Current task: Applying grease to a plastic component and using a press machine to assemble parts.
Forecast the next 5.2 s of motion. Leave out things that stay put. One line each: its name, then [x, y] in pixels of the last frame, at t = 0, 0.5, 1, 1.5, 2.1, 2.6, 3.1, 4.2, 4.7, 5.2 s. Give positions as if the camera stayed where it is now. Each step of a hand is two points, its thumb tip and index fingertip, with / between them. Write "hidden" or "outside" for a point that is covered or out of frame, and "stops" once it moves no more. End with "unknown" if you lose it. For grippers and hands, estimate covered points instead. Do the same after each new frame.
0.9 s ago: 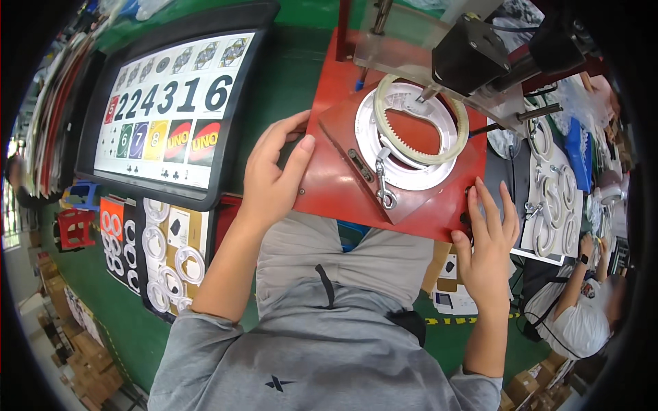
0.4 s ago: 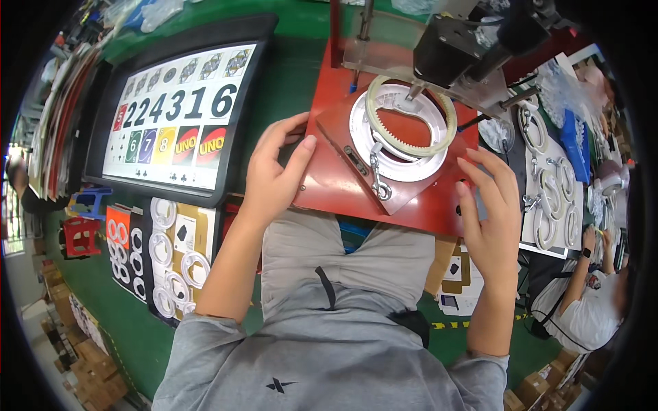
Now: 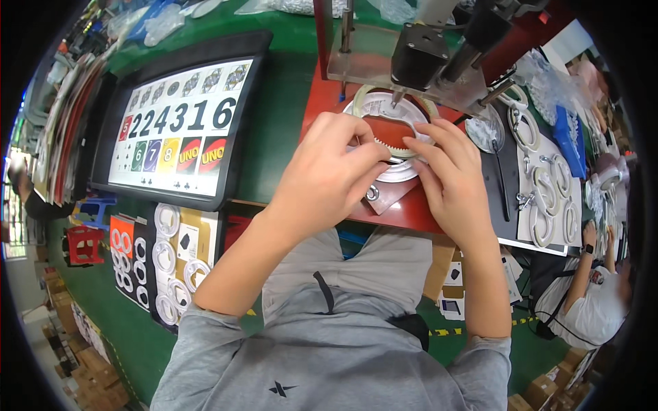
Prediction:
cream toothed gear ring: [396, 119] [397, 122] [389, 123] [394, 121] [392, 133] [394, 135] [394, 136] [387, 136] [374, 144] [380, 190]
white ring housing with metal clasp: [391, 139] [391, 139] [391, 139] [391, 139] [391, 139] [391, 139] [391, 138] [384, 136] [373, 145] [379, 192]
left hand: [376, 169]/[379, 154] [364, 163]/[367, 155] [352, 168]/[353, 161] [351, 189]/[362, 163] [344, 196]/[358, 163] [359, 130]/[355, 111] [355, 126]/[363, 112] [360, 124]/[345, 105] [351, 142]/[351, 138] [337, 226]/[339, 193]
right hand: [423, 163]/[417, 143] [415, 161]/[407, 147] [406, 165]/[399, 148] [408, 167]/[405, 148] [397, 179]/[393, 160] [392, 178]/[390, 161] [401, 173]/[400, 144] unknown

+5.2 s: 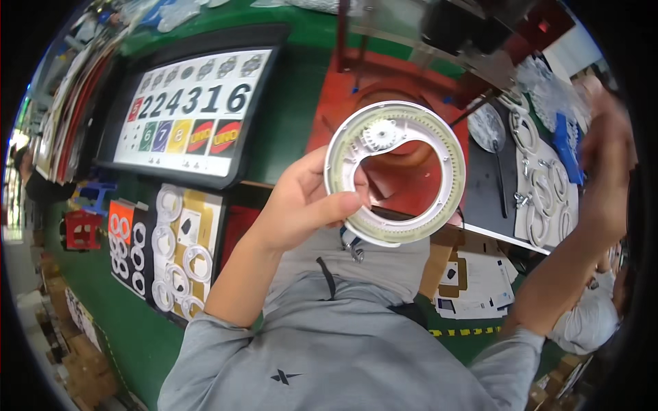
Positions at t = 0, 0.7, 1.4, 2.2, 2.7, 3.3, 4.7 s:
cream toothed gear ring: [396, 173] [567, 260] [564, 224] hidden hidden hidden hidden
white ring housing with metal clasp: [395, 175] [565, 260] [563, 225] hidden hidden hidden hidden
left hand: [356, 202]/[357, 174] [502, 367]/[513, 329] outside [185, 179]/[169, 180] [194, 145]/[176, 152] [163, 149]/[166, 143] [179, 188]/[187, 185]
right hand: [600, 119]/[587, 91] [569, 280]/[563, 271] [570, 238]/[563, 239] [433, 249]/[445, 258] [302, 241]/[315, 239] [251, 190]/[238, 155] [253, 178]/[263, 166]

